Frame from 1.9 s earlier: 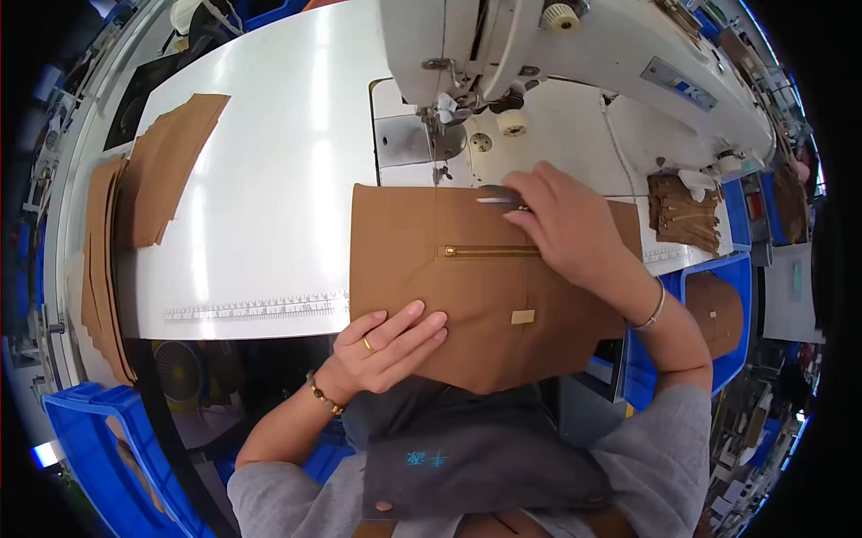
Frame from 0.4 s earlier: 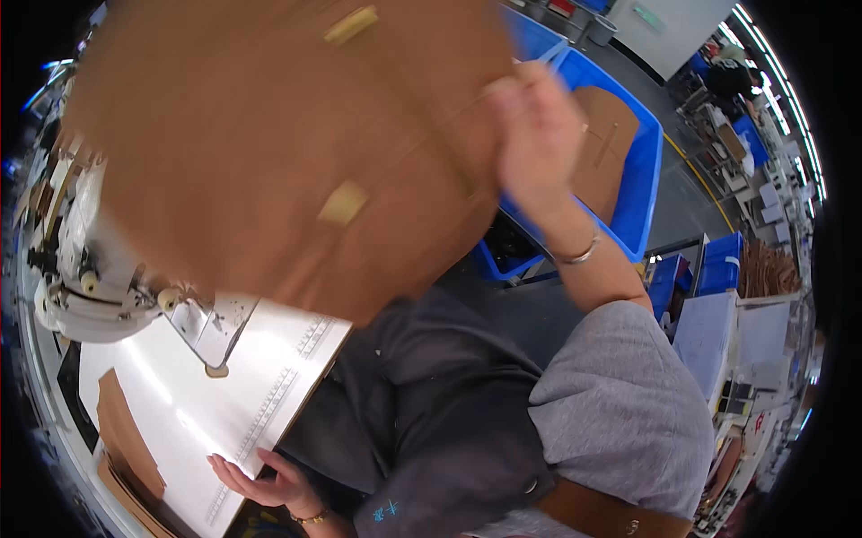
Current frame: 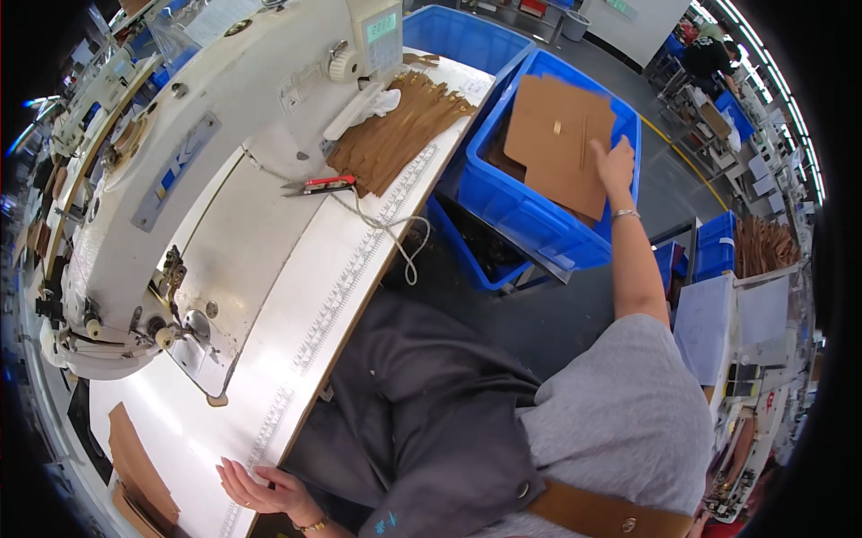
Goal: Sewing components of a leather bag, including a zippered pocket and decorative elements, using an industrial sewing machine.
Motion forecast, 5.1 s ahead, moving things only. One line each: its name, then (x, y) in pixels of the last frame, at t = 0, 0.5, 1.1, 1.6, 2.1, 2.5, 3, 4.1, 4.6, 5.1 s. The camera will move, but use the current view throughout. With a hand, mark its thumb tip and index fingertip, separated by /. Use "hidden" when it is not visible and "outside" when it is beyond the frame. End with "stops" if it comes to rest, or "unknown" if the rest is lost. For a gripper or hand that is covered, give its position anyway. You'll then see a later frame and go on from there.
brown bag panel with sewn-in zipper: (559, 141) (532, 134) stops
brown zipper with gold teeth: hidden hidden hidden (417, 137) (278, 379) (256, 377) (275, 380) (282, 367) stops
left hand: (250, 472)/(229, 462) (253, 471)/(232, 453) (257, 472)/(235, 451) (260, 451)/(230, 432) (202, 341)/(194, 336) (211, 375)/(187, 353) (200, 340)/(191, 329) (156, 486)/(148, 470) (150, 481)/(146, 486) (146, 473)/(145, 480)
right hand: (596, 134)/(616, 132) (532, 128)/(539, 121) (425, 116)/(409, 109) (410, 94)/(386, 90) (265, 330)/(251, 335) (253, 358)/(241, 364) (264, 359)/(248, 359) (271, 343)/(238, 345) stops

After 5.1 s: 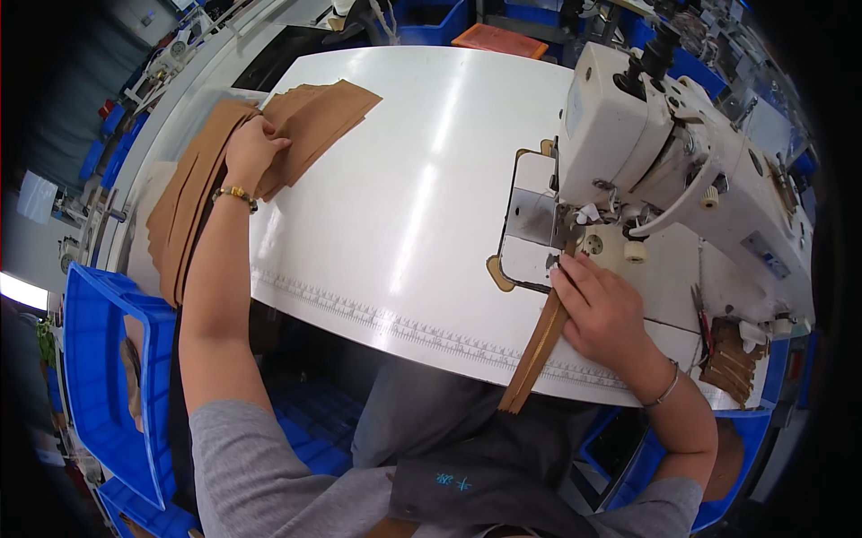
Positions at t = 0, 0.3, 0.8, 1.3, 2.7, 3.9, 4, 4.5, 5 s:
brown zipper with gold teeth: (548, 330) (547, 329) (555, 342) (574, 333) (576, 331) (581, 311) (580, 311) (560, 384) (551, 409)
brown rectangular pocket lining: (312, 132) (319, 114) (502, 320) (540, 318) (538, 339) (552, 318) (554, 316) (563, 310) (566, 314)
left hand: (286, 140)/(274, 138) (310, 115)/(299, 115) (503, 435)/(524, 366) (483, 280)/(490, 258) (509, 306)/(544, 263) unknown
right hand: (565, 307)/(557, 273) (564, 306)/(558, 272) (558, 315)/(541, 287) (560, 293)/(564, 260) (571, 288)/(563, 265) (579, 264)/(563, 235) (578, 265)/(562, 236) (533, 401)/(527, 370) (528, 425)/(525, 395)

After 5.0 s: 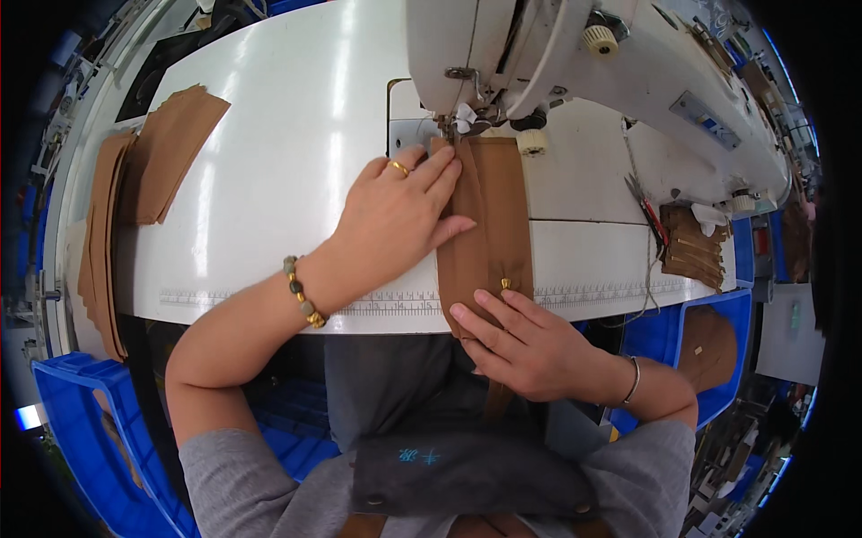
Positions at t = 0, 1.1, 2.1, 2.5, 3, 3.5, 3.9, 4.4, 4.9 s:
brown zipper with gold teeth: (505, 343) (527, 262) (464, 245) (462, 246) (456, 241) (453, 241) (454, 244) (459, 243) (467, 238)
brown rectangular pocket lining: (486, 238) (487, 234) (487, 245) (486, 246) (485, 248) (483, 249) (483, 255) (485, 255) (489, 246)
left hand: (454, 228)/(451, 170) (456, 281)/(451, 184) (459, 301)/(438, 186) (459, 301)/(438, 185) (461, 284)/(439, 177) (456, 284)/(437, 175) (458, 285)/(436, 178) (461, 282)/(441, 174) (466, 270)/(446, 165)
right hand: (486, 366)/(471, 336) (504, 268)/(504, 229) (465, 222)/(457, 186) (468, 228)/(461, 189) (466, 232)/(456, 189) (464, 236)/(456, 189) (465, 244)/(457, 192) (469, 245)/(459, 190) (478, 234)/(464, 179)

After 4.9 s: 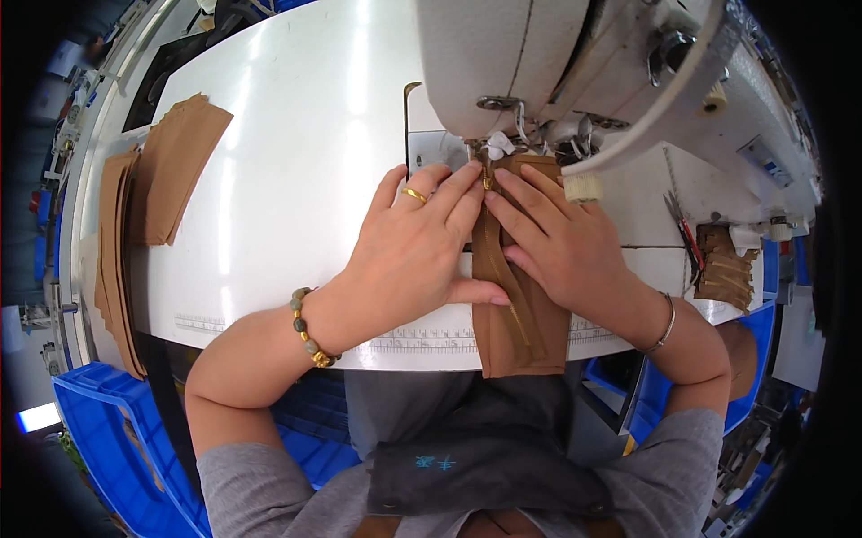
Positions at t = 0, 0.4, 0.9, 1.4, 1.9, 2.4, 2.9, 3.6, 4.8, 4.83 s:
brown rectangular pocket lining: (519, 273) (520, 273) (523, 260) (525, 257) (528, 254) (526, 272) (520, 267) (528, 267) (548, 333) (552, 336)
brown bag panel with zipper slot: (116, 258) (116, 258) (116, 258) (116, 258) (116, 258) (116, 258) (116, 258) (112, 249) (444, 337) (446, 337)
left hand: (494, 298)/(473, 183) (486, 344)/(480, 236) (486, 365)/(495, 300) (460, 352)/(492, 308) (475, 356)/(496, 309) (460, 365)/(496, 313) (472, 372)/(488, 344) (117, 270)/(107, 268) (484, 405)/(507, 298) (501, 393)/(515, 285)
right hand: (507, 256)/(493, 198) (514, 272)/(500, 229) (511, 353)/(506, 334) (497, 360)/(496, 346) (492, 369)/(501, 361) (487, 260)/(484, 201) (493, 314)/(481, 201) (503, 315)/(490, 196) (491, 292)/(491, 205) (491, 285)/(491, 209)

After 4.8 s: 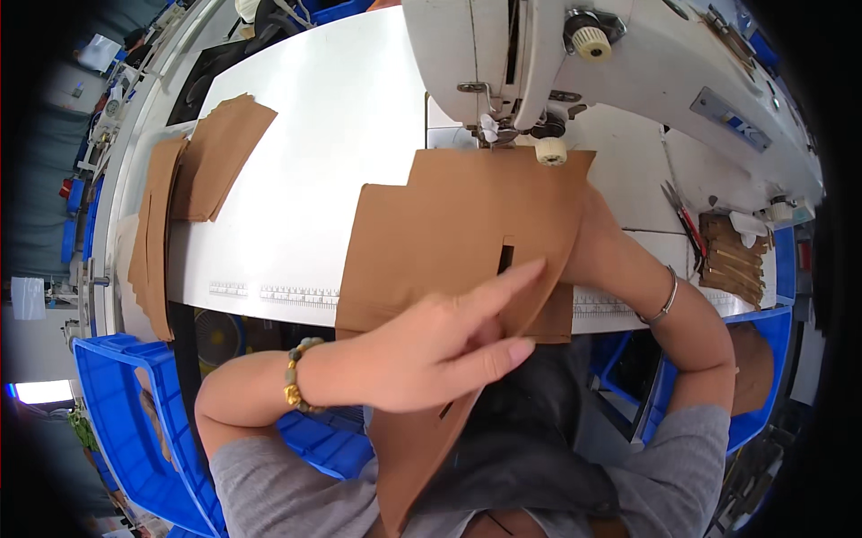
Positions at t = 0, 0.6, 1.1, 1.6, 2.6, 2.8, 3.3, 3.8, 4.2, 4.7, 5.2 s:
brown zipper with gold teeth: hidden hidden (499, 263) (495, 258) (495, 240) stops
brown rectangular pocket lining: (556, 315) (565, 312) (565, 315) (562, 315) (567, 312) (570, 311) (570, 313) (568, 313) (570, 306) (565, 301) (564, 299)
brown bag panel with zipper slot: (451, 296) (458, 309) (455, 299) (452, 292) (454, 247) stops
left hand: (498, 349)/(514, 253) (487, 244)/(481, 175) (481, 221)/(487, 161) (477, 210)/(479, 164) (464, 216)/(469, 168) (468, 215)/(473, 165) unknown
right hand: (499, 265)/(499, 196) (500, 269)/(501, 198) (517, 250)/(505, 201) (519, 249)/(505, 197) (517, 252)/(491, 191) (517, 251)/(493, 191) (523, 251)/(496, 194) (517, 250)/(495, 192) (524, 235)/(503, 195) (506, 215)/(519, 173) (501, 222)/(502, 169)

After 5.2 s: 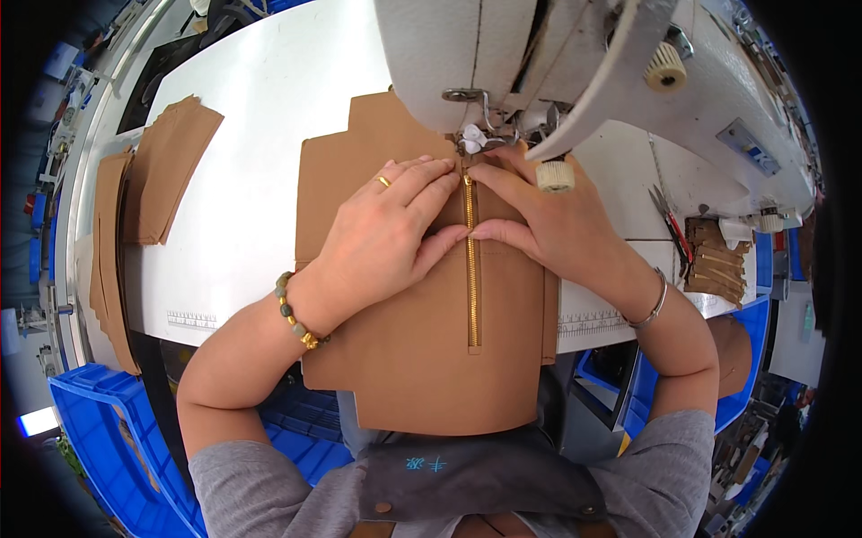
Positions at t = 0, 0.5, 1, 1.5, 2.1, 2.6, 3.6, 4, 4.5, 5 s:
left hand: (453, 230)/(452, 177) (455, 230)/(456, 174) (457, 228)/(453, 173) (458, 227)/(454, 174) (458, 228)/(455, 174) (458, 225)/(453, 171) (455, 238)/(469, 199) (457, 239)/(472, 200) (462, 249)/(456, 184) (461, 254)/(455, 186)
right hand: (478, 235)/(479, 175) (478, 232)/(478, 168) (477, 231)/(482, 172) (477, 231)/(483, 172) (476, 229)/(484, 171) (490, 202)/(503, 158) (481, 223)/(481, 198) (477, 218)/(474, 186) (480, 226)/(483, 194) (479, 237)/(482, 195)

